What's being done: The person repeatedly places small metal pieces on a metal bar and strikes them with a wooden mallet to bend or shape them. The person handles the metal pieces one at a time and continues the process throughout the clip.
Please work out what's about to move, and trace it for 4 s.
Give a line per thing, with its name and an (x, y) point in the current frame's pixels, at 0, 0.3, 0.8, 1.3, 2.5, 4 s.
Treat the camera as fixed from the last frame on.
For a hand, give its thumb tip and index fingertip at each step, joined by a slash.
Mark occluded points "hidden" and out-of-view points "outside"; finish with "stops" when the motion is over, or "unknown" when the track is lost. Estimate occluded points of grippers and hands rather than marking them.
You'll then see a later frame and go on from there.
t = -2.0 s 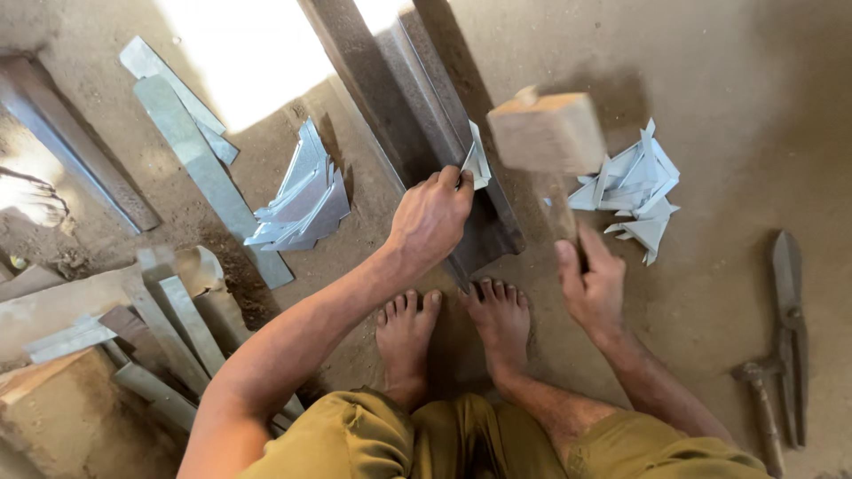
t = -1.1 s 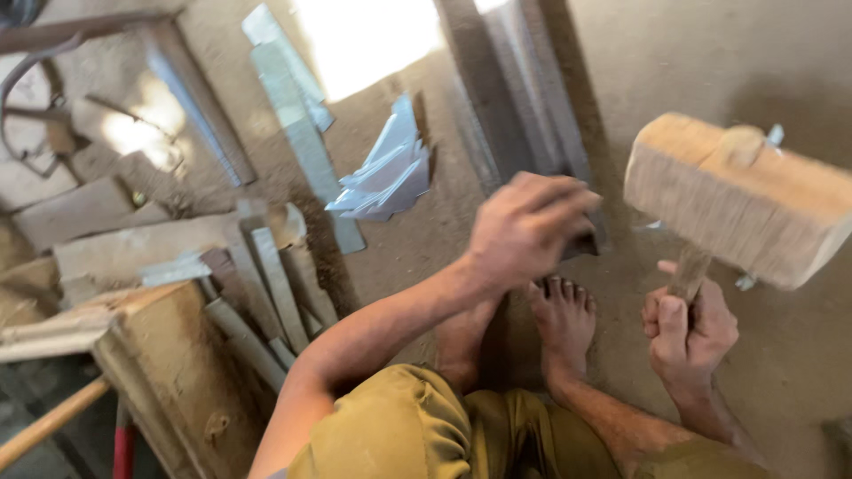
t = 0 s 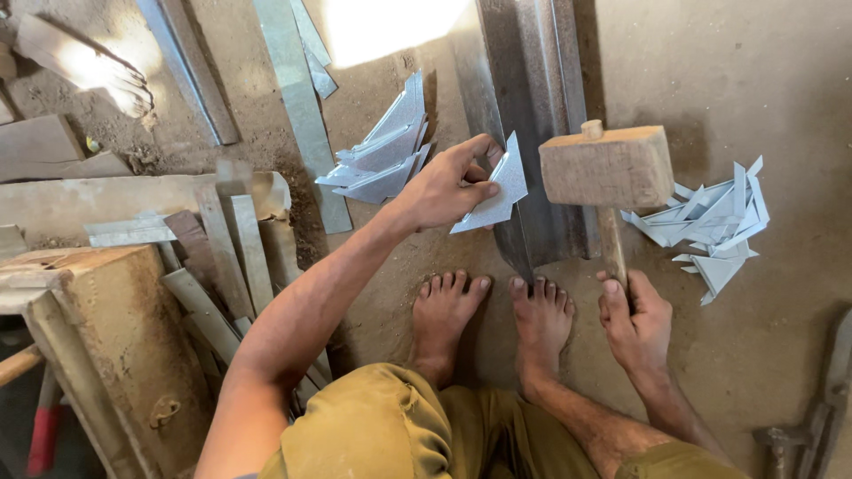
wooden mallet: (606, 177) (716, 211) (650, 161) (688, 160) (753, 150) (741, 168)
triangular sheet metal piece: (499, 190) (500, 190) (500, 187) (500, 186) (500, 182) (563, 149)
left hand: (497, 187)/(495, 166) (495, 187)/(495, 169) (492, 187)/(494, 167) (492, 187)/(494, 167) (496, 193)/(484, 178) (549, 129)/(535, 118)
right hand: (609, 280)/(602, 278) (654, 301)/(636, 297) (643, 274)/(632, 287) (644, 278)/(626, 282) (679, 265)/(628, 282) (660, 275)/(664, 250)

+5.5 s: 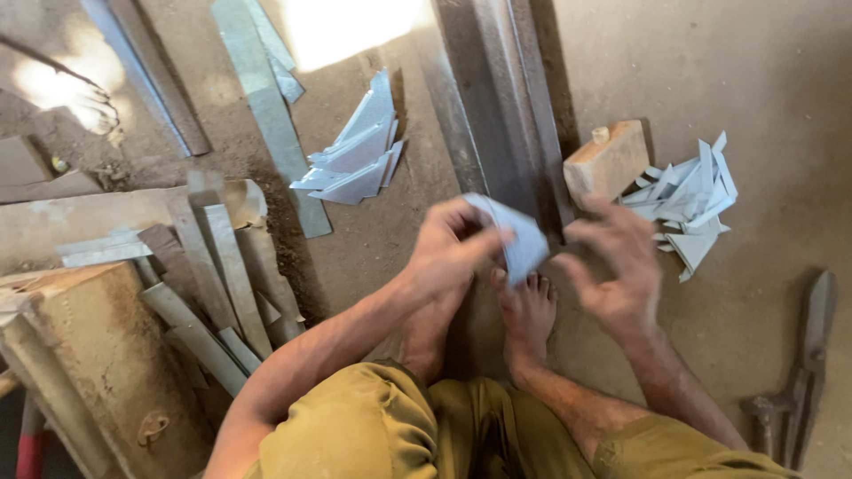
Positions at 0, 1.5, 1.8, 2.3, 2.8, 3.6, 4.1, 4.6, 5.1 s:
wooden mallet: (607, 165) (727, 199) (595, 137) (765, 197) (567, 155) (698, 136) (557, 152) (695, 144) (643, 146)
triangular sheet metal piece: (516, 237) (467, 158) (468, 159) (468, 161) (469, 159) (471, 158) (472, 157) (477, 144) (544, 150)
left hand: (507, 233)/(505, 227) (448, 155)/(447, 152) (449, 155)/(448, 152) (449, 157)/(449, 155) (449, 157)/(452, 154) (473, 160)/(447, 142) (476, 161)/(448, 140) (486, 157)/(461, 137) (509, 195)/(522, 168)
right hand: (565, 256)/(572, 235) (646, 280)/(620, 283) (595, 250)/(588, 256) (640, 275)/(607, 266) (589, 238)/(573, 265) (641, 252)/(591, 264) (568, 242)/(564, 263) (634, 246)/(609, 259) (622, 248)/(621, 221)

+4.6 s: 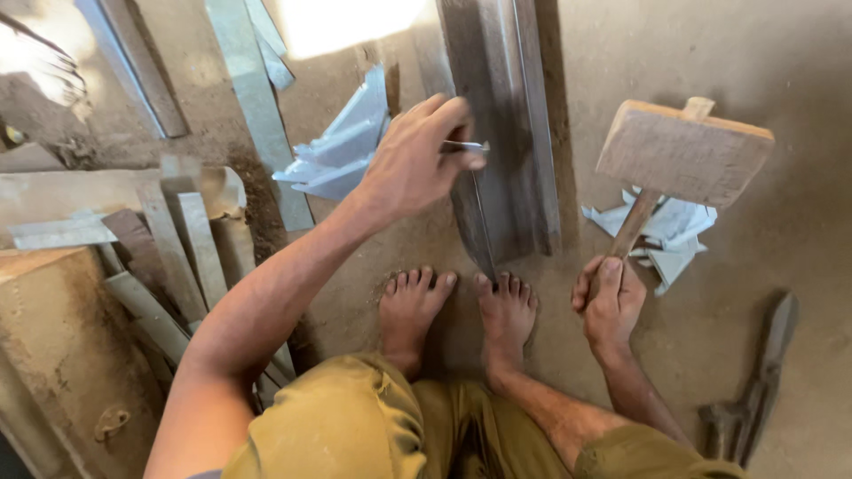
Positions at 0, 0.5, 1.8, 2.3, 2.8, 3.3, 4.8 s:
wooden mallet: (679, 162) (631, 161) (636, 149) (529, 188) (621, 183) (584, 154) (646, 164)
triangular sheet metal piece: (469, 146) (535, 156) (532, 147) hidden hidden hidden hidden
triangular sheet metal piece: hidden hidden hidden (337, 144) (458, 187) (465, 189) (462, 182)
left hand: (477, 160)/(453, 138) (496, 199)/(512, 172) (499, 198)/(519, 170) (346, 187)/(342, 151) (451, 189)/(450, 169) (465, 186)/(457, 165) (458, 186)/(453, 169)
right hand: (614, 257)/(588, 268) (603, 260)/(603, 233) (615, 254)/(608, 236) (537, 274)/(544, 262) (581, 293)/(583, 276) (581, 276)/(574, 278) (591, 268)/(571, 287)

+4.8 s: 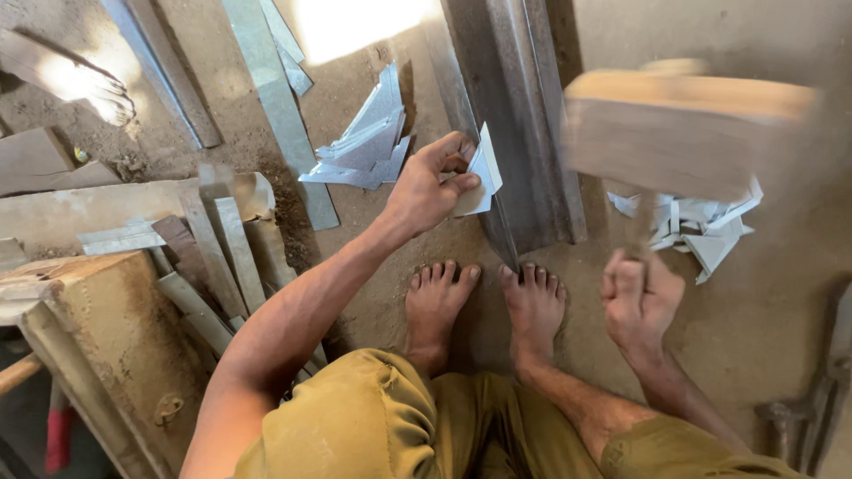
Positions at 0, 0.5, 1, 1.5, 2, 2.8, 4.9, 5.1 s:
wooden mallet: (676, 144) (548, 158) (620, 143) (712, 155) (630, 110) (593, 138) (614, 143) (614, 143)
triangular sheet metal piece: (481, 176) (479, 183) (480, 173) (555, 151) (537, 115) (526, 116) hidden (462, 146)
left hand: (476, 179)/(471, 163) (477, 183)/(468, 170) (473, 176)/(457, 173) (527, 159)/(524, 151) (520, 97)/(516, 82) (518, 103)/(517, 88) unknown
right hand: (620, 257)/(601, 278) (590, 251)/(583, 268) (583, 253)/(570, 278) (650, 261)/(640, 259) (622, 253)/(620, 225) (601, 258)/(608, 234) (565, 215)/(573, 195) (615, 219)/(645, 197)

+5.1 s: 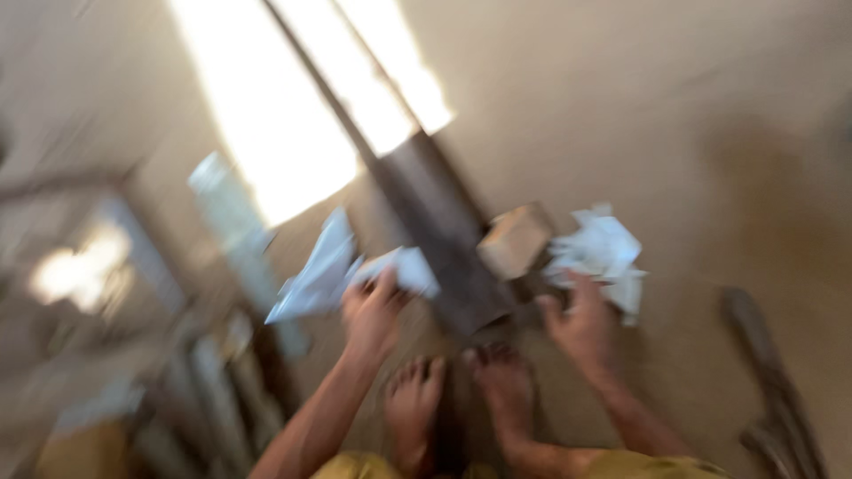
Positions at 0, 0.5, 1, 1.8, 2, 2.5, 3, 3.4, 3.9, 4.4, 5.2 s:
wooden mallet: (516, 242) (537, 237) (510, 254) (564, 229) (578, 260) (496, 227) (642, 215) (581, 206) (540, 200) (507, 235) (579, 201)
left hand: (389, 269)/(393, 271) (388, 264)/(396, 263) (389, 266)/(394, 265) (392, 262)/(397, 260) (394, 262)/(399, 260) (397, 261)/(402, 260) (401, 259)/(407, 258) (402, 258)/(409, 257) (399, 257)/(396, 254) (415, 264)/(389, 253) (417, 265)/(390, 254)
right hand: (541, 299)/(557, 277) (568, 323)/(573, 326) (541, 340)/(543, 338) (553, 330)/(548, 335) (534, 327)/(532, 330) (530, 312)/(527, 325) (565, 305)/(544, 321) (548, 298)/(530, 320) (551, 292)/(541, 322) (538, 315)/(523, 333) (539, 295)/(526, 323)

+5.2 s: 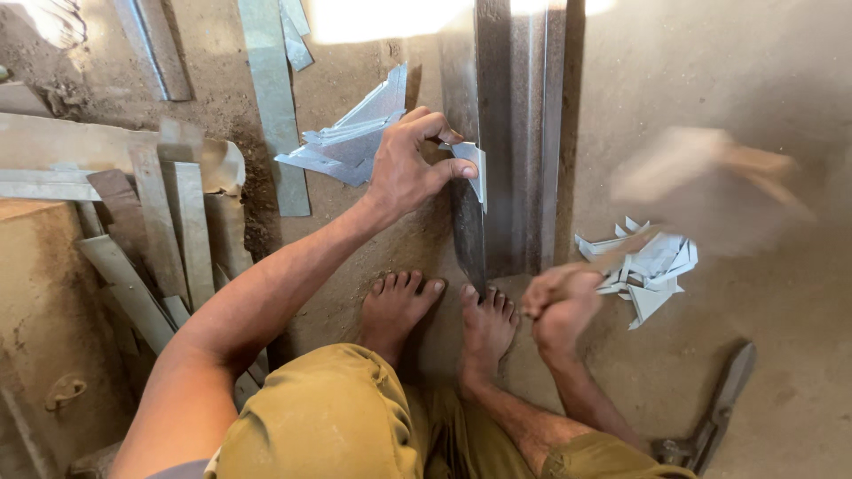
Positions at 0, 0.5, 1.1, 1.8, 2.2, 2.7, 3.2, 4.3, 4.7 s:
wooden mallet: (706, 197) (648, 181) (588, 201) (618, 212) (686, 262) (532, 215) (589, 189) (678, 231) (684, 231)
triangular sheet metal piece: (473, 168) (561, 162) (537, 180) (538, 180) hidden hidden hidden hidden hidden
triangular sheet metal piece: hidden hidden hidden hidden hidden (366, 119) (467, 196) stops
left hand: (478, 176)/(451, 147) (525, 197)/(546, 172) (501, 216)/(518, 189) (498, 219)/(518, 188) (524, 255)/(555, 230) (355, 154)/(366, 126) (465, 197)/(468, 171) (460, 195)/(468, 174) (457, 194)/(462, 170)
right hand: (581, 266)/(550, 284) (603, 273)/(597, 257) (590, 294)/(584, 274) (583, 290)/(582, 274) (611, 323)/(601, 301) (530, 297)/(530, 280) (561, 298)/(555, 296) (594, 328)/(581, 327) (587, 308)/(574, 306)

